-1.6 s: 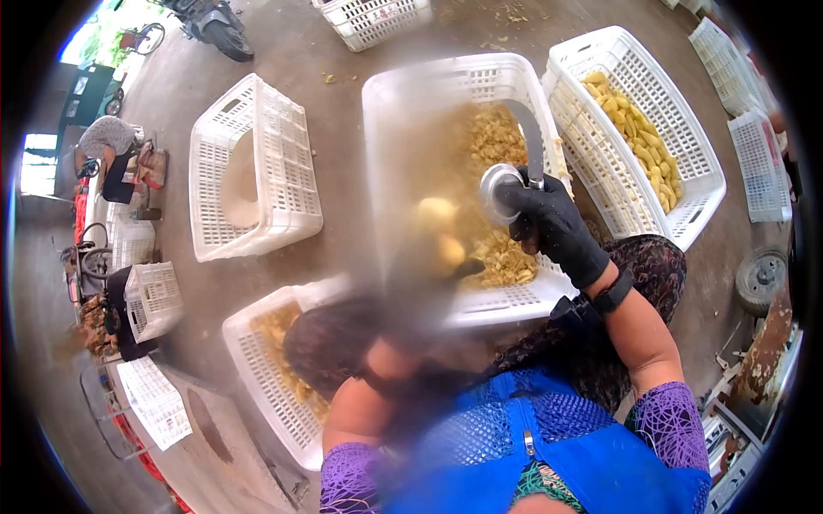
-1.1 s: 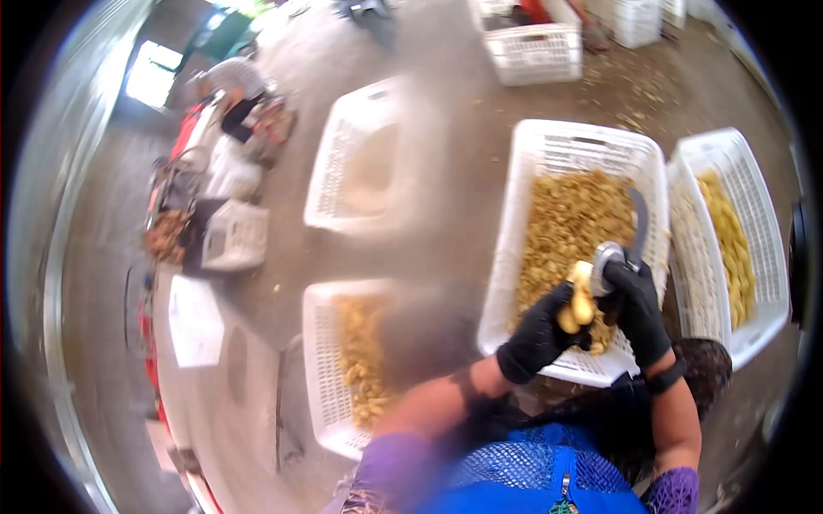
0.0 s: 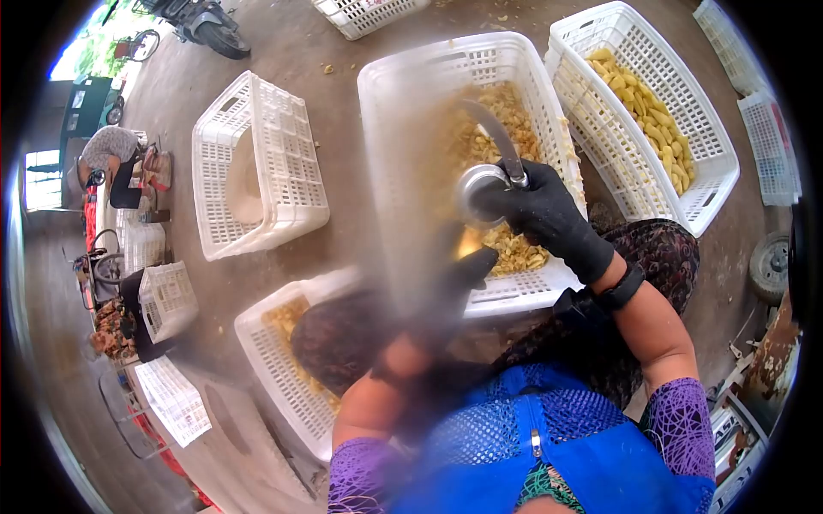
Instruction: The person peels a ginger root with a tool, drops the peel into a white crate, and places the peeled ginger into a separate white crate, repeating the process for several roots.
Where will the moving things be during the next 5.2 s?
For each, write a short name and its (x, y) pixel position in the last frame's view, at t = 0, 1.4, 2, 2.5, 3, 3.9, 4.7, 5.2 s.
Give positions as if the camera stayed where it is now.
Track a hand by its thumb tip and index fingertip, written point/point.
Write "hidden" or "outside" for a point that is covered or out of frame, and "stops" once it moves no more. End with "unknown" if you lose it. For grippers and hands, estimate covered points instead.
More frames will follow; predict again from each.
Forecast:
curved knife with round metal scraper: (499, 176) (498, 180) (515, 174) (499, 229) (513, 188) (506, 207) (516, 194) (504, 217)
knobby ginger root: (468, 242) (439, 232) (449, 237) (453, 223) (450, 222) (432, 210) (431, 198) (484, 217)
left hand: (484, 245)/(484, 230) (446, 258)/(447, 240) (467, 259)/(471, 231) (455, 250)/(455, 225) (462, 252)/(462, 224) (444, 241)/(442, 217) (446, 236)/(447, 207) (457, 224)/(469, 205)
right hand: (489, 194)/(490, 185) (506, 185)/(519, 178) (507, 179)/(513, 178) (515, 218)/(511, 207) (515, 188)/(525, 183) (505, 213)/(518, 202) (519, 200)/(534, 192) (527, 207)/(526, 206)

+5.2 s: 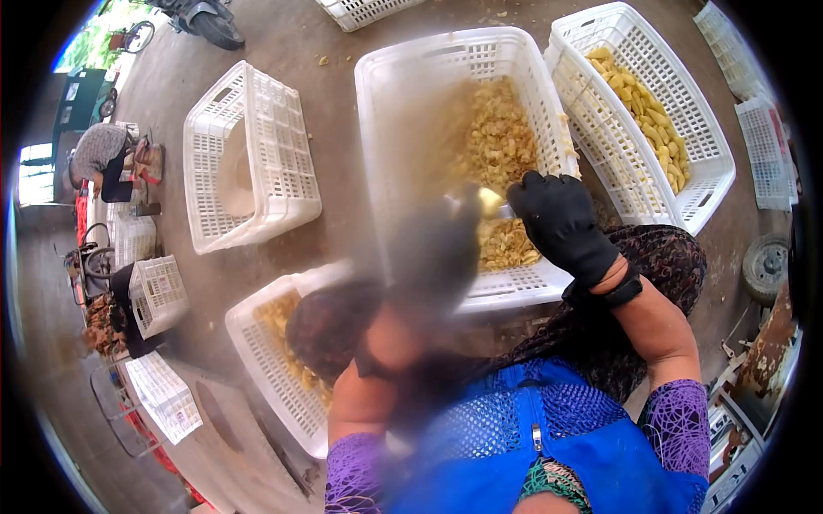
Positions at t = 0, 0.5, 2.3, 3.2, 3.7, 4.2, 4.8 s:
curved knife with round metal scraper: (504, 211) (584, 149) (712, 154) (586, 186) (569, 197) (571, 189) (630, 170)
knobby ginger root: (486, 209) (480, 137) (715, 100) (481, 235) (491, 234) (497, 232) (496, 251)
left hand: (458, 216)/(471, 197) (463, 167)/(464, 144) (715, 104)/(710, 85) (486, 221)/(489, 230) (483, 208)/(497, 229) (503, 212)/(505, 229) (495, 219)/(505, 219)
right hand: (528, 201)/(527, 199) (578, 161)/(574, 151) (708, 158)/(705, 162) (588, 179)/(592, 182) (573, 194)/(576, 198) (574, 186)/(576, 188) (616, 171)/(616, 173)

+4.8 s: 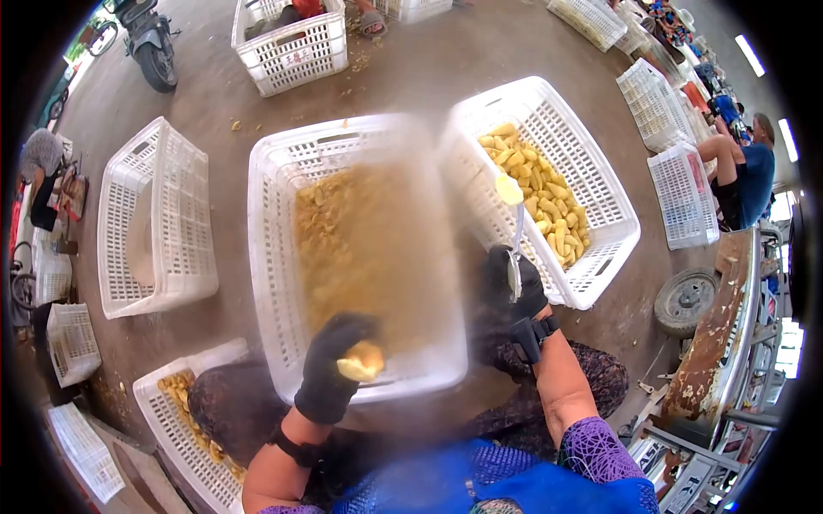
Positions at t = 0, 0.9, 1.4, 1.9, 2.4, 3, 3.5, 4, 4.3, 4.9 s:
curved knife with round metal scraper: (514, 261) hidden hidden (530, 288) (528, 290) (555, 260) (385, 270) (345, 262) (335, 274) (380, 225)
knobby ginger root: (361, 362) (337, 380) (343, 390) (342, 391) (344, 391) (347, 366) (314, 348) (286, 322) (299, 323) (306, 322)
left hand: (359, 333)/(371, 330) (365, 366)/(362, 340) (342, 362)/(361, 353) (344, 362)/(360, 358) (368, 375)/(365, 357) (357, 372)/(350, 345) (331, 374)/(338, 345) (306, 349)/(298, 316) (328, 351)/(313, 326) (320, 352)/(320, 335)
right hand: (499, 263)/(500, 265) (542, 273)/(546, 265) (526, 285)/(526, 283) (530, 286)/(530, 287) (534, 288)/(531, 289) (537, 263)/(536, 266) (377, 292)/(386, 291) (331, 293)/(340, 286) (321, 303)/(328, 297) (362, 248)/(364, 253)

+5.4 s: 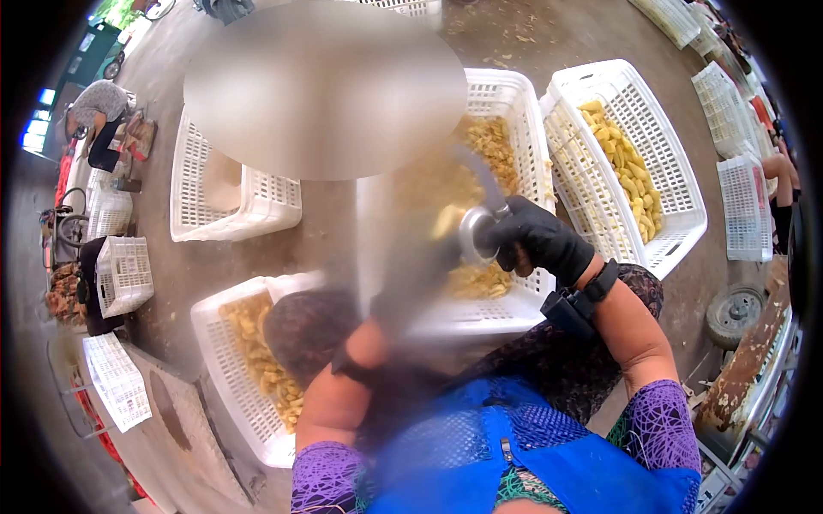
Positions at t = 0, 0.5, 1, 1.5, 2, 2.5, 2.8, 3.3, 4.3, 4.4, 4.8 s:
curved knife with round metal scraper: (487, 221) (465, 226) (490, 214) (516, 202) (511, 178) (491, 199) (499, 190) (505, 164) (506, 161) (504, 169) (496, 180)
knobby ginger root: (449, 224) (447, 226) (469, 217) (489, 210) (447, 229) (458, 245) (454, 229) (451, 224) (461, 233) stops
left hand: (462, 248)/(460, 220) (460, 238)/(446, 209) (431, 261)/(438, 237) (454, 254)/(459, 237) (454, 270)/(460, 254) (459, 260)/(462, 245) (453, 267)/(462, 249) (452, 266)/(456, 235) (459, 264)/(470, 248) stops
right hand: (484, 246)/(484, 240) (483, 239)/(487, 250) (500, 278)/(491, 276) (502, 224)/(497, 216) (498, 200)/(491, 195) (491, 200)/(486, 192) (493, 200)/(491, 198) (498, 173)/(497, 171) (494, 169)/(494, 167) (495, 182)/(494, 177) (487, 187)/(486, 182)

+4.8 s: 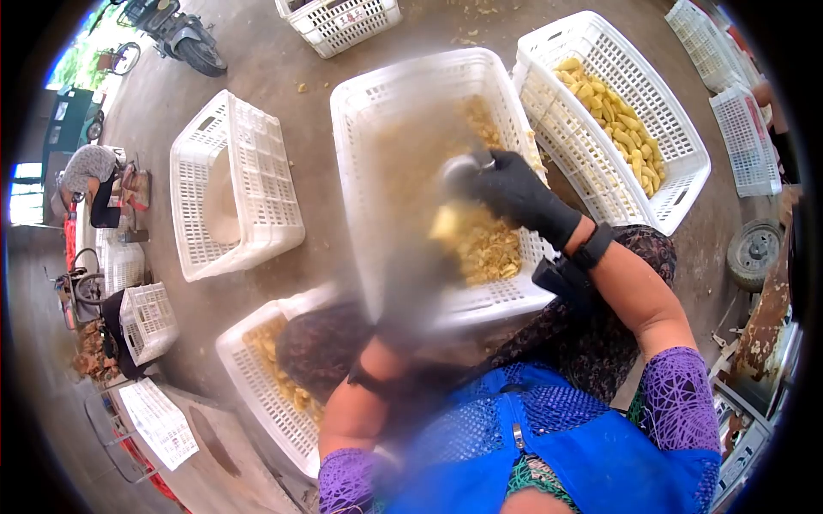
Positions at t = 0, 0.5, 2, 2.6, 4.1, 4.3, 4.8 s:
curved knife with round metal scraper: (468, 166) (470, 176) (488, 146) (466, 183) (474, 196) (459, 230) (455, 225)
knobby ginger root: (445, 225) (442, 230) (435, 227) (430, 219) stops
left hand: (447, 260)/(451, 236) (450, 258)/(450, 225) (445, 257)/(446, 226) (448, 249)/(454, 236) (431, 246)/(429, 235) stops
right hand: (459, 176)/(459, 170) (463, 202)/(461, 194) (471, 160)/(476, 156) (455, 192)/(457, 192) (470, 202)/(477, 188) (472, 227)/(475, 217) (489, 209)/(484, 203)

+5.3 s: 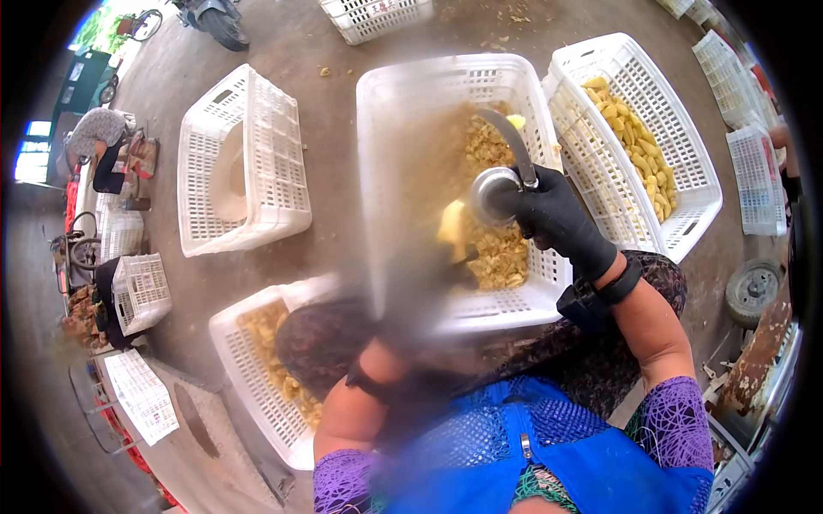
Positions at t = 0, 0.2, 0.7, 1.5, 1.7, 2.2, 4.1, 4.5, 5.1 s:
curved knife with round metal scraper: (508, 184) (504, 191) (504, 161) (503, 184) (495, 197) (538, 147) (480, 202) (526, 149) (487, 193)
knobby ginger root: (453, 226) (462, 229) (462, 227) (463, 230) (463, 234) (451, 223) (448, 246) (453, 245) (460, 243)
left hand: (459, 258)/(463, 232) (471, 260)/(477, 235) (469, 253)/(467, 242) (465, 239)/(472, 223) (469, 242)/(478, 224) (460, 258)/(462, 244) (435, 244)/(452, 233) (443, 266)/(442, 230) (463, 273)/(463, 237)
right hand: (497, 191)/(497, 184) (497, 197)/(494, 192) (498, 172)/(495, 155) (491, 194)/(490, 193) (487, 205)/(487, 197) (511, 164)/(513, 159) (485, 207)/(480, 191) (519, 162)/(520, 158) (487, 196)/(483, 179)

